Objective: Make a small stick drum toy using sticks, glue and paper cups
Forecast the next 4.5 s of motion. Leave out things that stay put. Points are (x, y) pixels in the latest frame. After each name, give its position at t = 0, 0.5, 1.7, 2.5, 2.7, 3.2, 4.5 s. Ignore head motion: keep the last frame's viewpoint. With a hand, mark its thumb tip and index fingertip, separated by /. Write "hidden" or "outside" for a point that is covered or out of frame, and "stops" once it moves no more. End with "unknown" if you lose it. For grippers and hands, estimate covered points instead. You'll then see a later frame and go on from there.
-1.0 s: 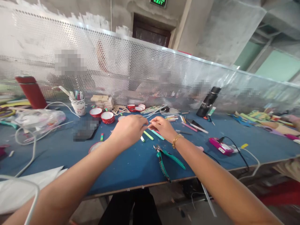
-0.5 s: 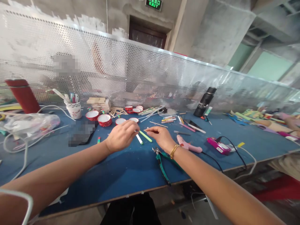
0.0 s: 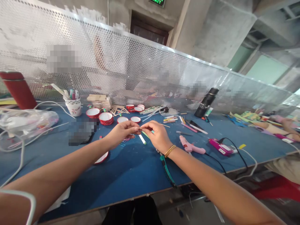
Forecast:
pink hot glue gun: (188, 147) (188, 147) (192, 135) (164, 148) (162, 147) stops
left hand: (141, 129)/(138, 129) (139, 127)/(137, 127) (136, 127)/(136, 123) (137, 131)/(138, 125) stops
right hand: (143, 129)/(141, 130) (140, 127)/(139, 129) (195, 144)/(190, 140) (168, 153)/(153, 157) (166, 153)/(152, 156) (163, 152)/(151, 155) (164, 150)/(153, 154)

